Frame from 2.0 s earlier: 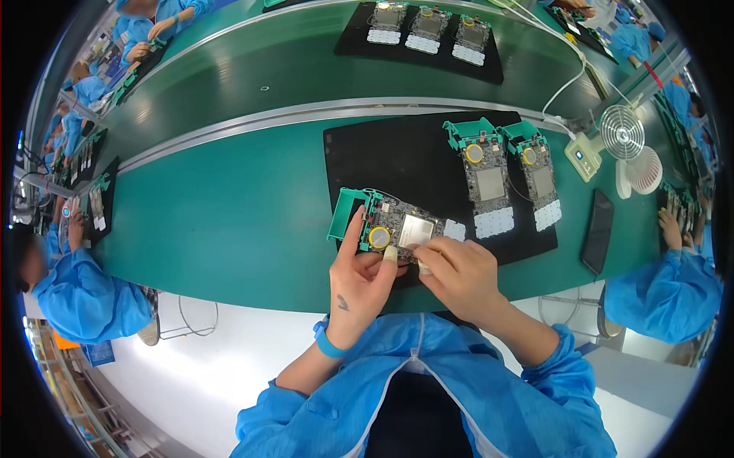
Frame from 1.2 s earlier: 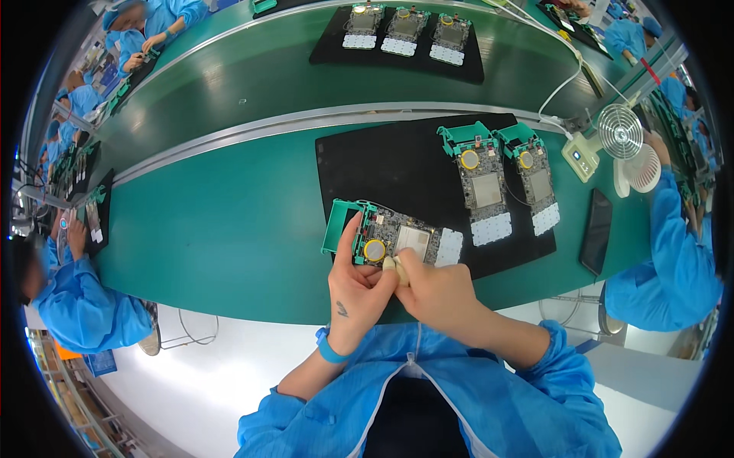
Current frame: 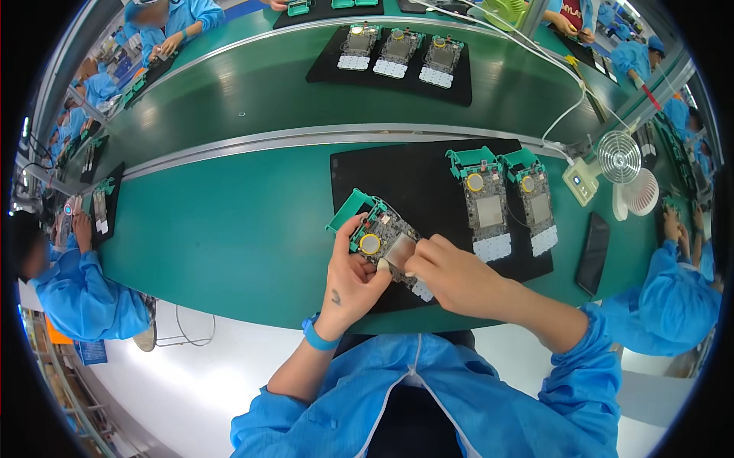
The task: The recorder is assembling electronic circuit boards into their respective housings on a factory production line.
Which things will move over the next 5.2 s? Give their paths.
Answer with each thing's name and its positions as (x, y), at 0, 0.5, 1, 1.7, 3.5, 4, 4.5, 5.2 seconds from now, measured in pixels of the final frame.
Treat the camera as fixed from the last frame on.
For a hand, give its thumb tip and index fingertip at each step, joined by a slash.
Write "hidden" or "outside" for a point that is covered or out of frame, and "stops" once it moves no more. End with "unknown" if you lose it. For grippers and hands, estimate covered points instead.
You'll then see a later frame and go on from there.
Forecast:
circuit board with green housing: (384, 243) (388, 243) (402, 248) (392, 251) (409, 228) (474, 201) (573, 167) (573, 167)
circuit board with green housing: (484, 204) (484, 204) (484, 204) (484, 204) (484, 204) (510, 198) (546, 186) (546, 186)
circuit board with green housing: (534, 203) (534, 203) (534, 203) (534, 203) (534, 203) (551, 197) (426, 223) (426, 220)
left hand: (386, 267)/(364, 215) (387, 265)/(361, 212) (376, 247)/(383, 215) (384, 241)/(387, 226) (357, 242)/(336, 203) (453, 212)/(432, 173) (404, 234)/(388, 203) (440, 257)/(431, 261)
right hand: (429, 283)/(414, 272) (437, 251)/(433, 235) (426, 240)/(421, 223) (408, 247)/(407, 229) (467, 236)/(466, 218) (567, 190)/(563, 183) (461, 220)/(459, 204) (453, 265)/(461, 246)

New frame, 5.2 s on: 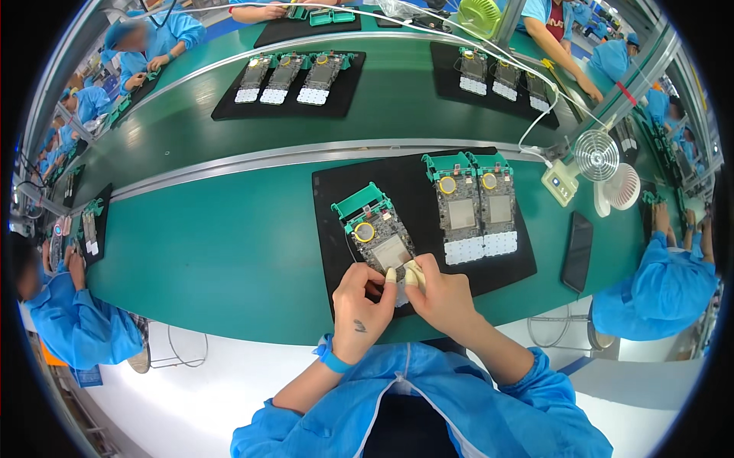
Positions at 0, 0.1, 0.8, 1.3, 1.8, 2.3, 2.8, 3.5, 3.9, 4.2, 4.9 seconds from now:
circuit board with green housing: (378, 240) (379, 240) (392, 245) (402, 243) (407, 240) (421, 242) (431, 237) (435, 225) (436, 218) (444, 215) (427, 230)
left hand: (391, 278)/(381, 283) (392, 277)/(382, 282) (351, 242)/(349, 206) (395, 248)/(382, 218) (404, 255)/(393, 219) (406, 245)/(399, 221) (416, 234)/(411, 213) (422, 223)/(419, 203) (423, 226)/(428, 197) (427, 223)/(431, 196) (426, 252)/(415, 225)
right hand: (408, 285)/(416, 265) (408, 284)/(415, 265) (449, 235)/(452, 215) (427, 244)/(429, 222) (416, 246)/(409, 229) (423, 234)/(415, 226) (435, 235)/(427, 223) (446, 243)/(445, 227) (453, 238)/(454, 226) (445, 213)/(445, 201) (439, 257)/(438, 244)

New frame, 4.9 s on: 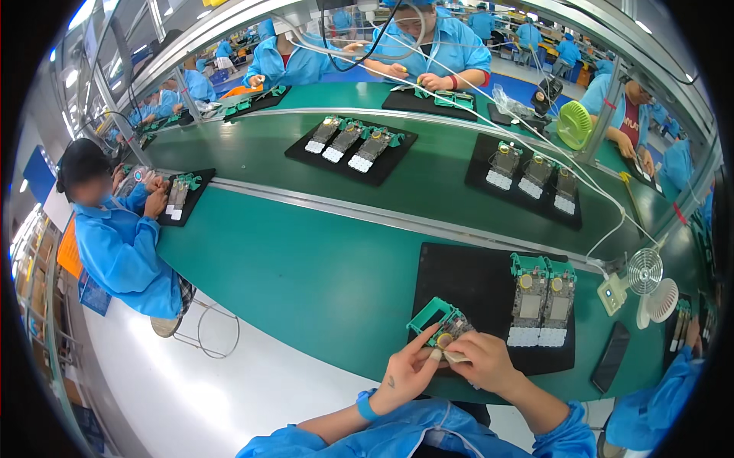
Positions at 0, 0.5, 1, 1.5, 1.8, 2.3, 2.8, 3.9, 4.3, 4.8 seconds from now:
circuit board with green housing: (450, 333) (463, 326) (469, 323) (471, 321) (474, 320) (478, 321) (481, 312) (489, 318) stops
left hand: (439, 354)/(439, 325) (450, 344)/(451, 317) (456, 347)/(457, 319) (458, 349)/(460, 317) (460, 347)/(462, 317) (467, 345)/(468, 316) (467, 335)/(470, 307) stops
right hand: (451, 363)/(452, 350) (460, 360)/(464, 344) (466, 359)/(469, 345) (468, 358)/(471, 343) (471, 356)/(474, 342) (477, 355)/(481, 341) (480, 350)/(483, 331) (480, 355)/(488, 338) (475, 348)/(484, 336) (478, 347)/(485, 336)

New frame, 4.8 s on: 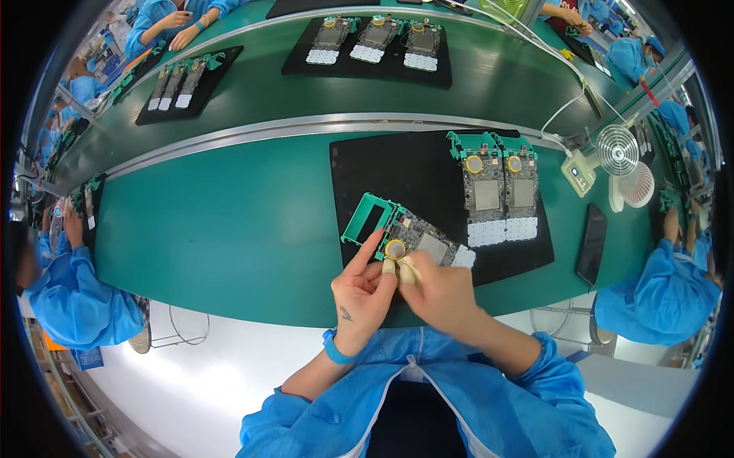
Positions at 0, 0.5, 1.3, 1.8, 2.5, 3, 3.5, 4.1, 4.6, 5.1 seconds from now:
circuit board with green housing: (412, 238) (407, 241) (408, 242) (419, 242) (423, 235) (421, 238) (422, 238) (421, 235) (422, 231) (423, 225)
left hand: (390, 269)/(379, 230) (392, 268)/(377, 226) (406, 272)/(384, 218) (414, 273)/(391, 223) (423, 269)/(394, 216) (419, 265)/(392, 213) (414, 270)/(391, 213) (413, 270)/(392, 211) (415, 268)/(392, 208) (385, 267)/(373, 221)
right hand: (407, 278)/(411, 263) (428, 281)/(426, 265) (415, 290)/(425, 265) (421, 286)/(428, 273) (434, 282)/(439, 268) (456, 266)/(448, 250) (458, 285)/(443, 273) (456, 285)/(442, 276) (452, 274)/(449, 265) (455, 222)/(450, 206)

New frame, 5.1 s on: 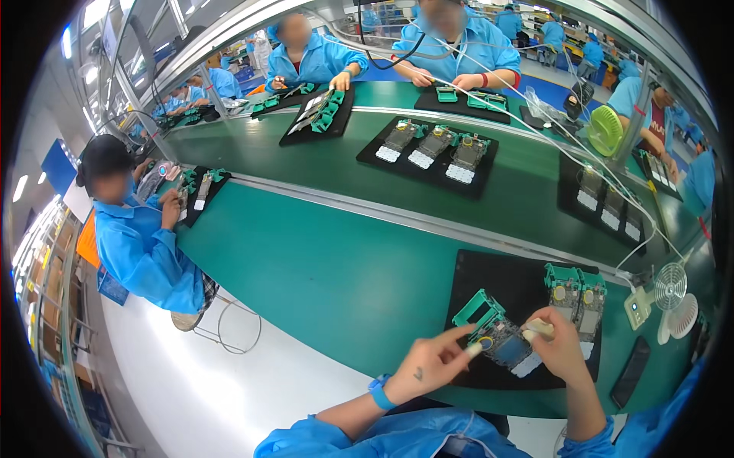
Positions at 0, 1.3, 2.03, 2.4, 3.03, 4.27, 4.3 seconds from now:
circuit board with green housing: (562, 295) (562, 295) (562, 295) (562, 295) (562, 295) (521, 189) (516, 183)
circuit board with green housing: (589, 311) (589, 311) (589, 311) (589, 311) (589, 311) (544, 195) (539, 189)
circuit board with green housing: (500, 337) (480, 341) (499, 336) (480, 351) (516, 319) (471, 184) (467, 176)
black foam tray: (523, 321) (523, 321) (523, 321) (523, 321) (523, 321) (498, 198) (494, 191)
black foam tray: (430, 155) (430, 155) (430, 155) (430, 155) (430, 155) (353, 257) (359, 258)
circuit board with green housing: (398, 140) (398, 140) (398, 140) (398, 140) (398, 140) (323, 218) (328, 219)
circuit board with green housing: (432, 147) (432, 147) (432, 147) (432, 147) (432, 147) (343, 247) (349, 248)
circuit board with green housing: (468, 158) (468, 158) (468, 158) (468, 158) (468, 158) (360, 281) (366, 282)
left hand: (471, 357)/(474, 321) (491, 333)/(496, 320) (496, 331)/(502, 321) (490, 347)/(500, 333) (419, 186)/(412, 196) (291, 318)/(293, 312) (296, 324)/(299, 317)
right hand: (531, 336)/(532, 323) (503, 337)/(507, 325) (490, 341)/(505, 331) (510, 357)/(518, 345) (613, 347)/(618, 338) (546, 210)/(546, 209) (538, 205)/(538, 205)

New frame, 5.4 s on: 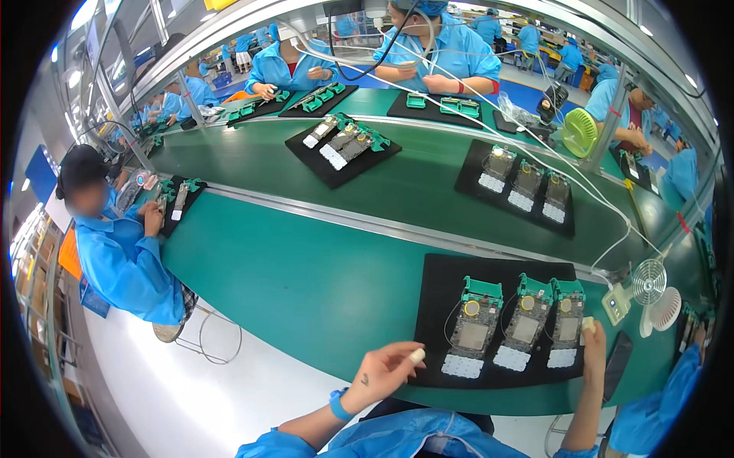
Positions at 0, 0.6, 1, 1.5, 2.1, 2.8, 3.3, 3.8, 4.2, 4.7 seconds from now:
circuit board with green housing: (473, 326) (473, 332) (473, 329) (473, 332) (473, 334) (467, 325) (467, 325) (474, 336) (477, 346) (476, 357)
left hand: (421, 357)/(426, 347) (457, 348)/(433, 302) (455, 355)/(430, 307) (460, 361)/(471, 331) (464, 370)/(471, 352) (454, 363)/(448, 360) (456, 365)/(447, 365) (441, 322)/(452, 299) (463, 342)/(464, 311) (453, 355)/(457, 323)
right hand: (589, 328)/(590, 319) (501, 351)/(499, 328) (487, 355)/(487, 337) (500, 342)/(498, 325) (500, 364)/(501, 351) (469, 374)/(478, 361) (464, 373)/(474, 363) (489, 355)/(493, 344) (478, 354)/(482, 336) (469, 352)/(471, 337)

